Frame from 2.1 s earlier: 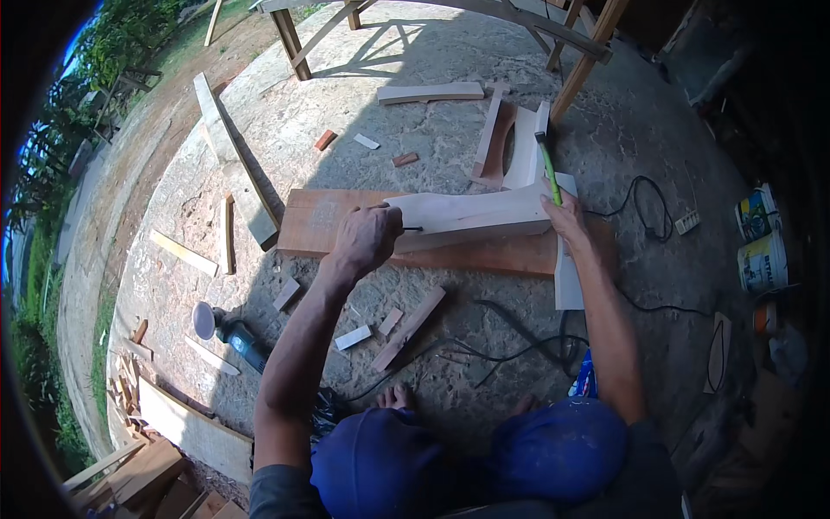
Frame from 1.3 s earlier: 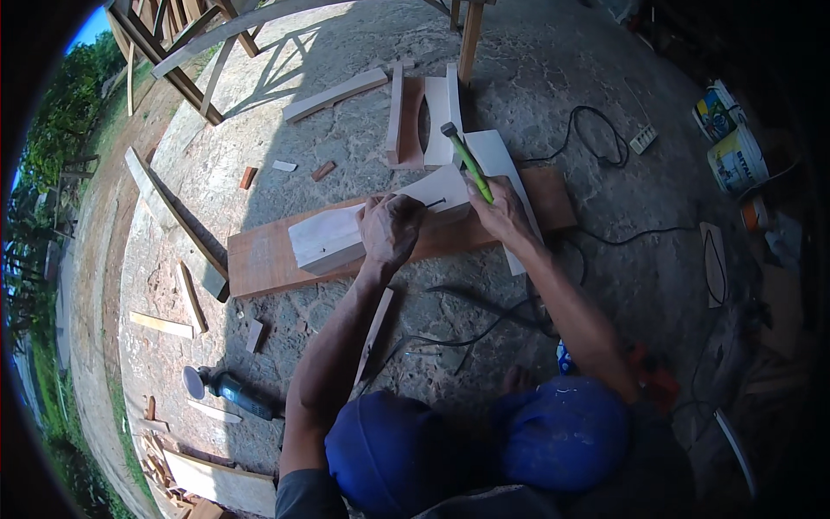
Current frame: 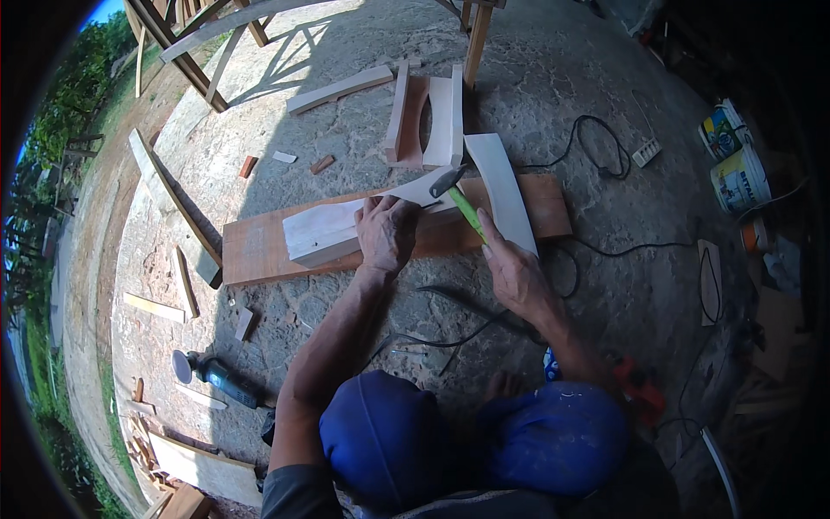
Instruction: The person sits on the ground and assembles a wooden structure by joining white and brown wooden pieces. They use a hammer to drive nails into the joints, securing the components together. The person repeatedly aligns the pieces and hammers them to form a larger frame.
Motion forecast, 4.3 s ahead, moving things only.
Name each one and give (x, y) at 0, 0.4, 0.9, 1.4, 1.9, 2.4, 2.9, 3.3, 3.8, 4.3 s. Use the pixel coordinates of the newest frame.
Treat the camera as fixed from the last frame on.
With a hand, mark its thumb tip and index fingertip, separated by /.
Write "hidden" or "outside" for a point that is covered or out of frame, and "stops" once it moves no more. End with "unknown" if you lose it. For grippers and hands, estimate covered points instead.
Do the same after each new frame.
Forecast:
hammer with green handle: (469, 213) (462, 200) (479, 192) (479, 208) (466, 206) (482, 199) (452, 350) stops
L-shaped assembly of curved wooden pieces: (373, 221) (371, 222) (371, 217) (372, 219) (370, 222) (368, 220) (371, 221) (368, 226) (359, 271) (370, 144)
left hand: (414, 215)/(417, 211) (412, 214)/(414, 210) (410, 210)/(410, 207) (409, 213)/(412, 209) (408, 216)/(411, 214) (405, 212)/(407, 209) (411, 212)/(409, 212) (405, 224)/(407, 216) (392, 286)/(399, 267) (448, 190)/(460, 185)
right hand: (488, 251)/(486, 208) (488, 244)/(485, 193) (491, 241)/(495, 190) (492, 248)/(496, 203) (486, 245)/(480, 198) (488, 243)/(495, 195) (464, 366)/(457, 344) (419, 182)/(413, 172) (379, 259)/(388, 247) (407, 157)/(419, 153)

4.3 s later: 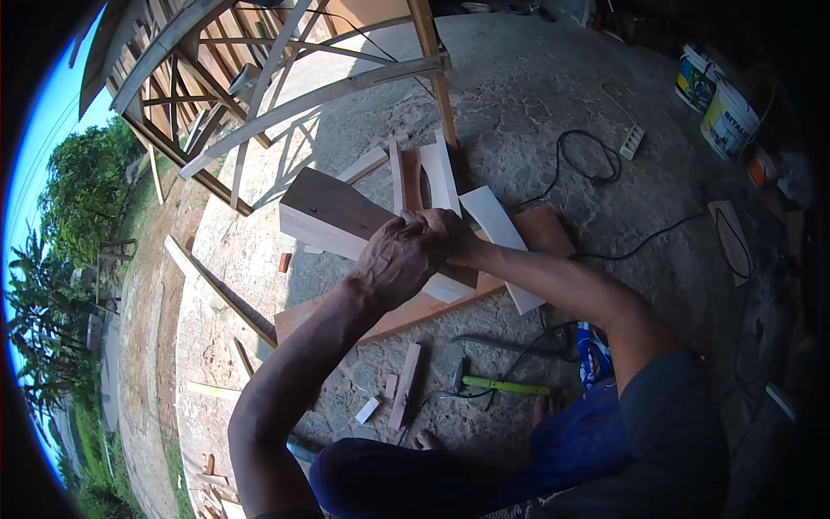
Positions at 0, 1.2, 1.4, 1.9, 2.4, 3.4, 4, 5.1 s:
long dark nail: hidden hidden hidden hidden hidden (381, 251) (330, 289) (273, 304)
L-shaped assembly of curved wooden pieces: (370, 236) (380, 212) (351, 218) (396, 221) (433, 224) (390, 270) (339, 314) (320, 315)
left hand: (436, 259)/(445, 252) (351, 193)/(391, 192) (332, 193)/(373, 190) (381, 210)/(403, 218) (414, 223)/(426, 238) (380, 287)/(372, 275) (314, 309)/(325, 303) (290, 309)/(286, 305)
right hand: (403, 237)/(415, 228) (423, 188)/(406, 197) (414, 281)/(412, 194) (409, 221)/(405, 152) (438, 105)/(452, 97) (456, 199)/(456, 192) (519, 218)/(522, 203) (516, 222)/(515, 203)

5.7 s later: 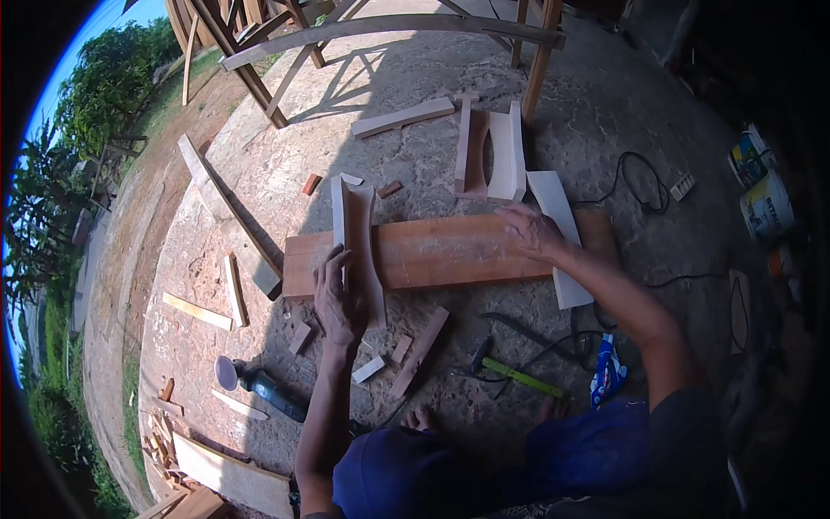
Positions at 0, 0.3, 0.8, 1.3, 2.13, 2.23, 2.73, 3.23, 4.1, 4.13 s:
flat pale board with curved edge: (562, 234) (562, 234) (562, 234) (562, 234) (562, 234) (562, 234) (551, 236) (547, 241) stops
narrow pale curved wooden piece: (403, 117) (403, 117) (397, 114) (392, 130) (578, 170) (587, 177) (584, 221) (575, 227) stops
left hand: (355, 272)/(349, 253) (422, 226)/(414, 226) (442, 227)/(433, 233) (439, 229)/(430, 236) (456, 222)/(455, 215) (486, 216)/(477, 219) (545, 282)/(536, 285) (544, 289)/(540, 287) stops
right hand: (510, 227)/(500, 211) (426, 210)/(417, 195) (395, 134)/(392, 118) (394, 142)/(381, 130) (589, 174)/(565, 151) (591, 199)/(576, 160) (579, 229)/(569, 217) (567, 229)/(562, 217) (560, 235)/(561, 233) (560, 235)/(561, 233)

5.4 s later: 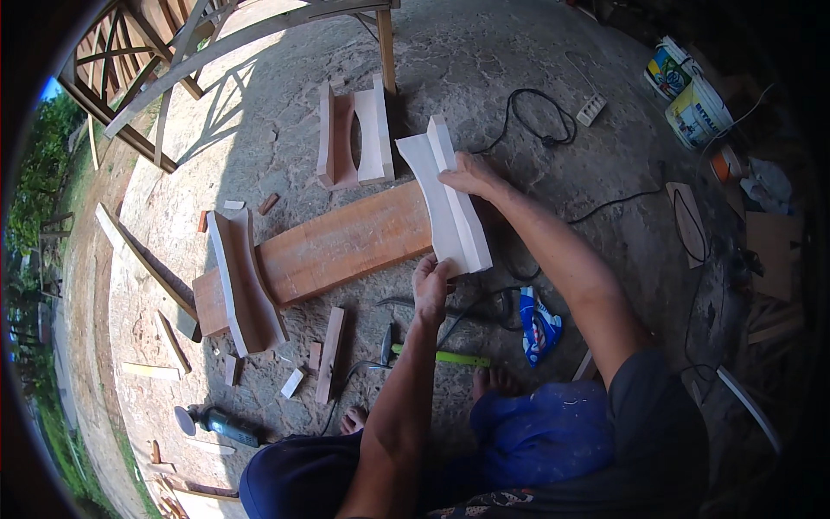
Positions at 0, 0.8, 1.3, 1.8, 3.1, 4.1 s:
flat pale board with curved edge: (438, 208) (438, 208) (443, 210) (398, 149) (376, 229) (376, 205)
narrow pale curved wooden piece: (459, 192) (456, 193) (460, 193) (412, 137) (365, 211) (410, 230)
left hand: (448, 259)/(449, 255) (443, 256)/(447, 245) (449, 253)/(455, 244) (426, 199)/(409, 152) (329, 264)/(298, 248) (341, 267)/(333, 253)
right hand: (440, 175)/(449, 171) (455, 208)/(448, 209) (461, 199)/(446, 207) (456, 195)/(450, 140) (412, 223)/(398, 181) (515, 243)/(521, 225)

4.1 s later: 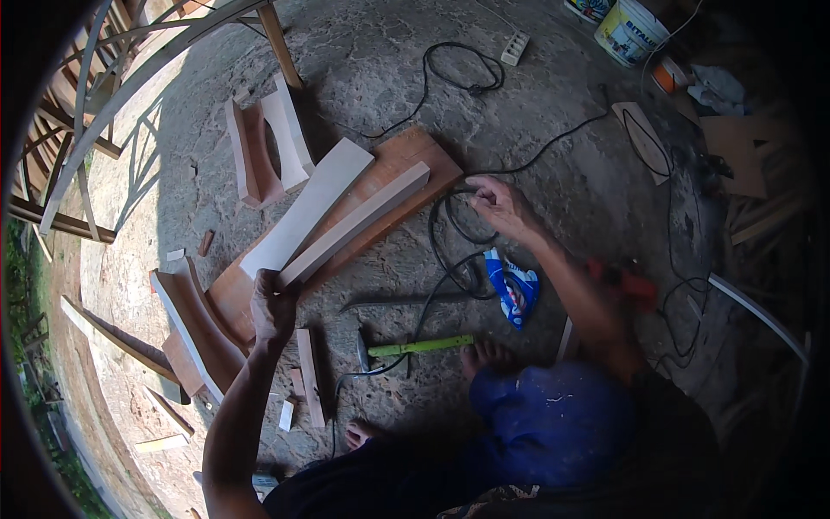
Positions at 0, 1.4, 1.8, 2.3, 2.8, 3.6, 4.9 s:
narrow pale curved wooden piece: (354, 224) (356, 222) (355, 221) (354, 222) (357, 222) (361, 220) (368, 214)
blue and white glue pouch: (512, 287) (531, 303) (529, 297) (524, 291) (510, 300) stops
left hand: (294, 284)/(283, 272) (294, 280)/(280, 275) (295, 280)/(281, 275) (296, 281)/(282, 276) (300, 280)/(285, 278) (306, 279)/(290, 275) (315, 272)/(298, 268)
right hand: (468, 208)/(470, 186) (523, 292)/(517, 269) (519, 282)/(517, 269) (515, 269)/(516, 254) (468, 219)/(461, 171) (441, 211)/(409, 175) (451, 189)/(436, 143)

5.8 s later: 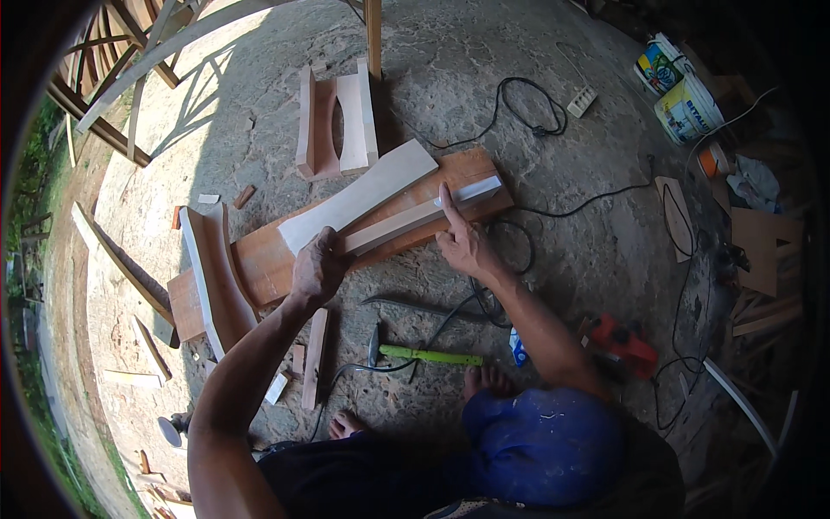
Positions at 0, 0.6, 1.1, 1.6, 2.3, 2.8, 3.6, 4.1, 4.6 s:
narrow pale curved wooden piece: (414, 218) (414, 219) (414, 219) (424, 213) stops
left hand: (350, 258)/(335, 245) (353, 256)/(338, 246) (351, 257)/(336, 246) (368, 254)/(350, 245) (364, 260)/(362, 245) (364, 263)/(365, 243) stops
right hand: (442, 237)/(444, 186) (484, 218)/(488, 175) (428, 248)/(412, 207) (404, 254)/(397, 198) (412, 262)/(398, 215) (378, 283)/(356, 237) (375, 254)/(365, 221) (394, 297)/(368, 260) (379, 299)/(370, 261)

